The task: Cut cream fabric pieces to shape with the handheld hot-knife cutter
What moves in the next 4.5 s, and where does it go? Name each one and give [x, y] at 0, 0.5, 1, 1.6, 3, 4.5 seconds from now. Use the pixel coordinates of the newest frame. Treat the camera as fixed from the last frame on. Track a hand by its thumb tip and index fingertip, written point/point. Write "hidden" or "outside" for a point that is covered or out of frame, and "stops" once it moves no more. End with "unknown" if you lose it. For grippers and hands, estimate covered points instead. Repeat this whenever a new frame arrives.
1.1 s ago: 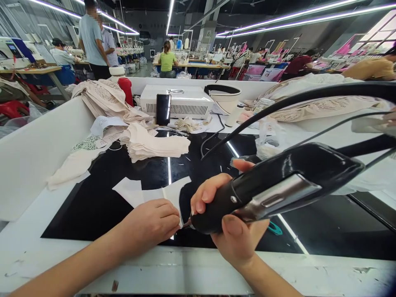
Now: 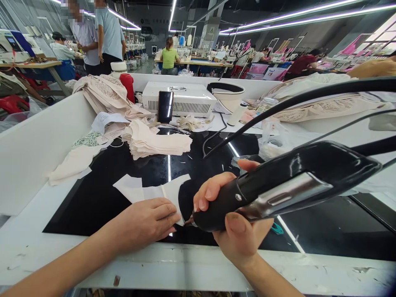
black handheld hot-knife cutter: [285, 185] [281, 184] [279, 181] [283, 182] [280, 181] [254, 154]
cream fabric piece: [156, 194] [154, 193] [154, 194] [156, 194] [156, 194] [141, 200]
left hand: [176, 227]/[179, 219] [174, 227]/[178, 220] [175, 229]/[177, 221] [177, 227]/[178, 222] [173, 228]/[178, 223] [186, 206]/[190, 200]
right hand: [228, 212]/[243, 164] [226, 206]/[244, 165] [228, 204]/[244, 159] [227, 206]/[243, 161] [230, 197]/[247, 158] [222, 157]/[234, 151]

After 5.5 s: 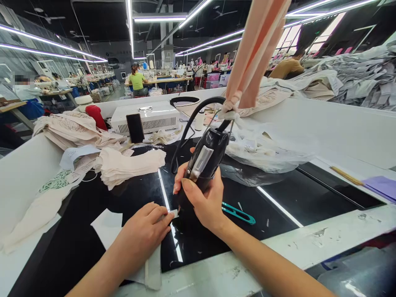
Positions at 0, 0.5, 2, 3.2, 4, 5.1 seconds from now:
black handheld hot-knife cutter: [203, 163] [208, 169] [203, 167] [215, 178] [221, 189] [183, 169]
cream fabric piece: [118, 233] [119, 231] [121, 233] [126, 229] [137, 227] [141, 225]
left hand: [169, 222]/[174, 215] [160, 231]/[166, 227] [162, 230]/[169, 224] [140, 241]/[162, 222] [167, 252]/[167, 228] [177, 264]/[170, 232]
right hand: [177, 176]/[190, 168] [181, 181]/[196, 170] [177, 183]/[189, 162] [182, 193]/[200, 172] [182, 206]/[201, 190] [158, 183]/[171, 171]

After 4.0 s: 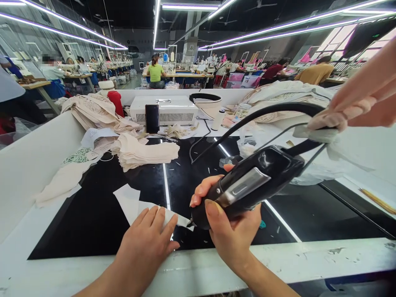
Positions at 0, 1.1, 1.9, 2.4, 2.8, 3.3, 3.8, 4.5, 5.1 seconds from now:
black handheld hot-knife cutter: [247, 185] [207, 162] [212, 165] [203, 162] [198, 161] [237, 159] [255, 180] stops
cream fabric piece: [145, 210] [149, 209] [150, 208] [150, 207] [149, 207] [161, 209] [159, 217] [154, 217] [151, 214]
left hand: [171, 237]/[174, 216] [179, 250]/[177, 220] [169, 255]/[172, 227] [169, 254]/[174, 226] [168, 249]/[175, 225] [147, 227]/[166, 217] [156, 232]/[166, 222] [186, 248]/[192, 239] [176, 239]/[185, 230]
right hand: [202, 195]/[223, 184] [179, 170]/[192, 162] [178, 176]/[196, 164] [174, 173]/[189, 160] [169, 171]/[185, 159] [206, 170]/[217, 155] [219, 195]/[230, 170] [215, 200]/[226, 181] [215, 198]/[226, 180]

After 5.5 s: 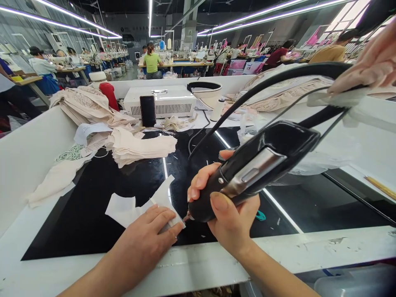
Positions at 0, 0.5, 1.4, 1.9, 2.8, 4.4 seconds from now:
black handheld hot-knife cutter: [254, 169] [235, 165] [236, 168] [237, 168] [215, 157] [207, 153]
cream fabric piece: [148, 208] [147, 207] [154, 222] [162, 233] [160, 227] [153, 239]
left hand: [172, 232]/[184, 225] [170, 232]/[184, 224] [178, 241]/[179, 230] [166, 229]/[176, 217] [170, 235]/[178, 219] [147, 208]/[170, 210]
right hand: [211, 190]/[224, 159] [197, 179]/[212, 158] [198, 186]/[212, 157] [196, 186]/[212, 165] [183, 171]/[198, 155] [178, 165]/[194, 149]

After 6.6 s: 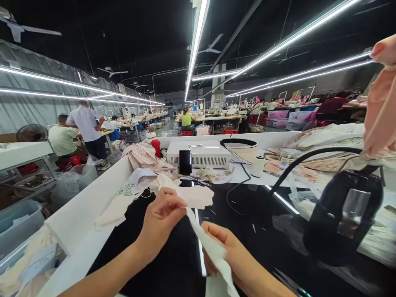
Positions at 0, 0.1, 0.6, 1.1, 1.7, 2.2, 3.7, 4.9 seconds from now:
cream fabric piece: [207, 243] [196, 232] [198, 215] [184, 189] [180, 191] stops
cream fabric piece: [114, 211] [114, 211] [114, 211] [114, 211] [114, 211] [114, 211] [121, 202] [153, 253]
left hand: [188, 207]/[188, 207] [173, 195]/[181, 204] [184, 196]/[182, 199] [165, 173]/[164, 174] [180, 180]/[182, 177] [173, 185]/[175, 178] [130, 190]/[128, 193] [168, 218]/[164, 246]
right hand: [200, 225]/[203, 247] [194, 212]/[200, 228] [190, 202]/[193, 212] [196, 189]/[195, 188] [190, 191]/[186, 183] [189, 206]/[184, 194] [174, 244]/[166, 234] [171, 232]/[174, 248]

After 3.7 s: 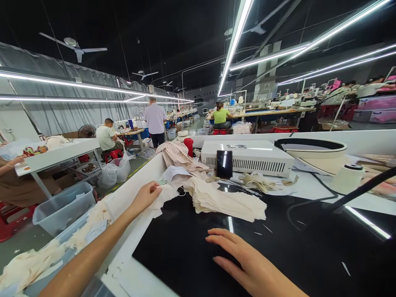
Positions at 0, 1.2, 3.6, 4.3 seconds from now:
cream fabric piece: [158, 198] [197, 259] [222, 274] [207, 273]
left hand: [165, 187]/[162, 190] [209, 224]/[204, 253] [235, 254]/[225, 270] [186, 270]/[179, 276]
right hand: [214, 254]/[204, 241] [216, 241]/[218, 260] [232, 251]/[222, 251] [245, 289]/[238, 291]

